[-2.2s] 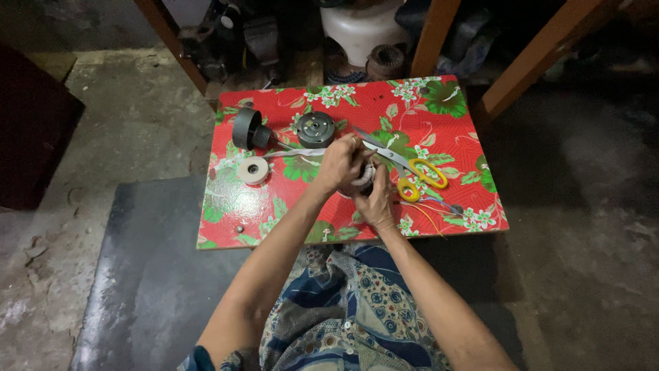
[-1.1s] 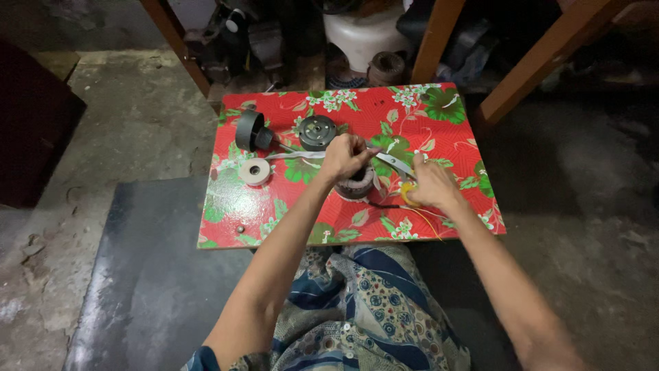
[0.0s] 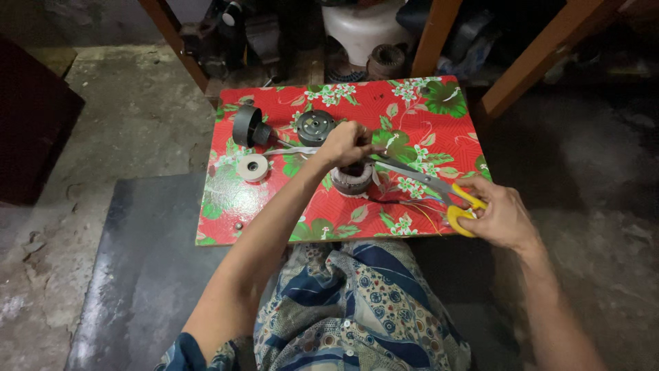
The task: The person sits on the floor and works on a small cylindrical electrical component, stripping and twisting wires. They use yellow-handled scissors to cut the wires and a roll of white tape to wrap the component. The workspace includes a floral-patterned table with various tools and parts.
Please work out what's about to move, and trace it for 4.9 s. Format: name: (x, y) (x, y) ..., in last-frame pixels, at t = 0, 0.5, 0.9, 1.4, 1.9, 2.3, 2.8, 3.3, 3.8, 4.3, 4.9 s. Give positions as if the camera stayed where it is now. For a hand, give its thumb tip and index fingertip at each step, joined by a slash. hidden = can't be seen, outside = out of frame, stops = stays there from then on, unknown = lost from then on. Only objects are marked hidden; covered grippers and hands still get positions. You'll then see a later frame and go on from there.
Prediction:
yellow-handled scissors: (437, 185) (411, 181) (408, 181) (402, 181) (402, 180) (400, 180) (399, 180) (397, 179) stops
right hand: (456, 218)/(458, 182) (422, 213)/(429, 178) (418, 212)/(427, 175) (409, 214)/(427, 184) (409, 216)/(425, 193) (405, 217)/(424, 187) (402, 215)/(422, 190) (400, 216)/(423, 186) stops

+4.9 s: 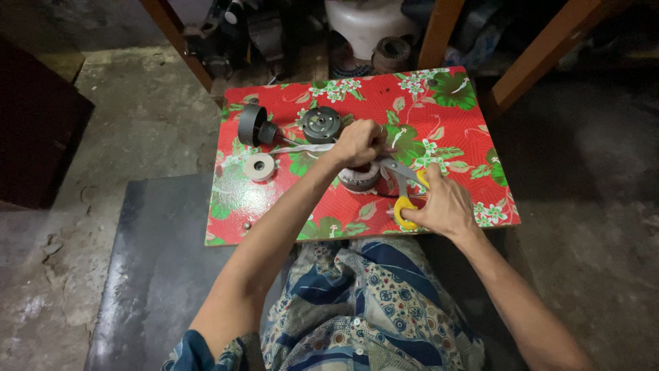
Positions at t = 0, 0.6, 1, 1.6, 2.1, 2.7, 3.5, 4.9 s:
left hand: (388, 149)/(375, 147) (388, 149)/(378, 147) (393, 151)/(375, 148) (395, 153)/(378, 150) (375, 150)/(374, 146) (373, 157)/(381, 150) (380, 155)/(376, 148) (380, 155)/(386, 149)

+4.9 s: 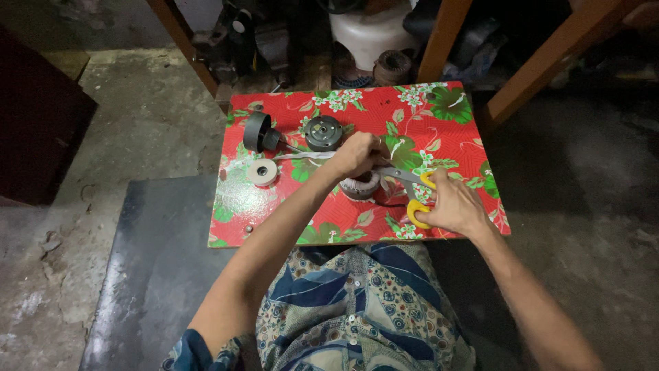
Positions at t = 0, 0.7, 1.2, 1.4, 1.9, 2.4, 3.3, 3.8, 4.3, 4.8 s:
yellow-handled scissors: (406, 177) (449, 186) (421, 187) (408, 186) (402, 178) stops
left hand: (384, 161)/(390, 156) (386, 158)/(376, 154) (386, 159)/(379, 156) stops
right hand: (417, 214)/(436, 177) (461, 226)/(484, 186) (429, 226)/(453, 192) (414, 224)/(438, 191) (407, 216)/(434, 186) (407, 215)/(435, 181) (407, 215)/(434, 182) (407, 218)/(430, 187) stops

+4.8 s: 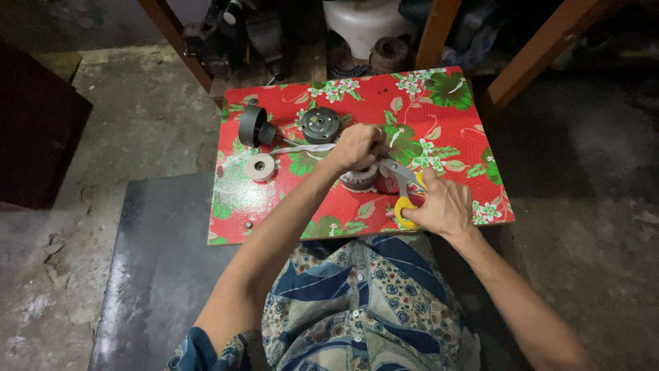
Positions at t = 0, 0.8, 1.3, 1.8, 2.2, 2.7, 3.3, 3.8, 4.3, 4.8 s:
yellow-handled scissors: (399, 172) (400, 172) (400, 173) (401, 174) (402, 175) (403, 176) (409, 181) (461, 185) (408, 218) (395, 230)
left hand: (387, 150)/(378, 147) (392, 156)/(385, 152) (391, 155)/(384, 152) (396, 158)/(384, 154) (392, 155)/(382, 152) (391, 157)/(388, 153) (390, 155)/(382, 155) (380, 147)/(366, 155) stops
right hand: (404, 211)/(425, 181) (403, 210)/(427, 173) (402, 213)/(429, 177) (402, 215)/(430, 176) (406, 214)/(428, 182) (406, 213)/(428, 181) (406, 222)/(440, 183) (476, 220)/(471, 207) (450, 240)/(403, 250) (436, 247)/(391, 260)

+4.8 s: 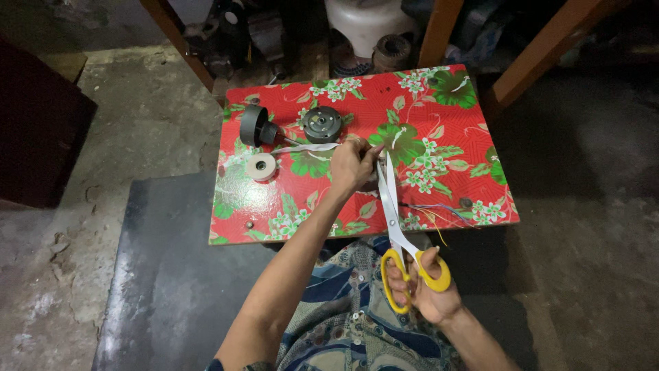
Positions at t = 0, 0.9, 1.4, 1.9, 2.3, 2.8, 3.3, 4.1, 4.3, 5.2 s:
yellow-handled scissors: (395, 232) (395, 229) (393, 221) (387, 201) (385, 194) (383, 194) (385, 189) stops
right hand: (437, 249)/(392, 262) (439, 244)/(393, 259) (429, 237)/(389, 248) (428, 215)/(382, 226) (427, 212)/(376, 219) (421, 213)/(374, 221) (426, 203)/(374, 217) (424, 204)/(376, 213) (422, 205)/(373, 215) (424, 198)/(376, 214)

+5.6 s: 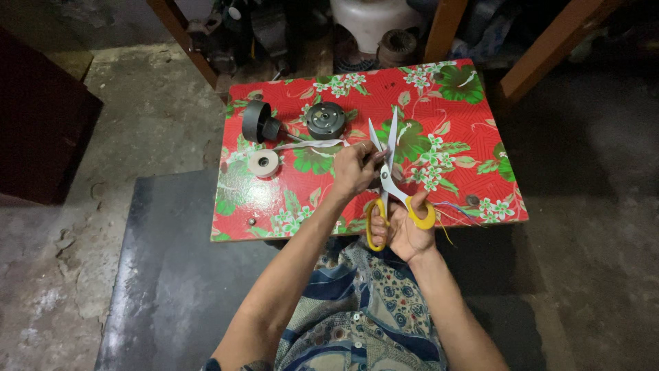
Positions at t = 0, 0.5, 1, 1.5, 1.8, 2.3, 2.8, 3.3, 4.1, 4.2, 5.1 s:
yellow-handled scissors: (387, 183) (388, 184) (387, 183) (386, 182) (389, 180) (434, 134) (419, 131) (421, 130) (422, 132) (421, 132) (430, 127)
tape-wrapped motor stator with wires: (370, 176) (369, 177) (370, 176) (369, 176) (370, 175) (368, 163) (368, 161) (367, 158) (369, 173) (369, 174) (373, 163)
left hand: (383, 154)/(376, 156) (383, 154)/(376, 158) (385, 153)/(376, 158) (380, 155)/(375, 158) (380, 151)/(372, 158) (320, 128)/(318, 124) (383, 170)/(380, 149) (393, 159)/(384, 148) (391, 140)/(376, 139) (392, 142)/(377, 138) (385, 183)/(360, 129)
right hand: (429, 196)/(379, 213) (429, 195)/(379, 213) (429, 194)/(382, 215) (425, 194)/(375, 209) (424, 190)/(382, 208) (434, 162)/(451, 155) (420, 163)/(443, 141) (421, 161)/(442, 143) (421, 163)/(443, 144) (421, 164)/(442, 145) (424, 160)/(445, 142)

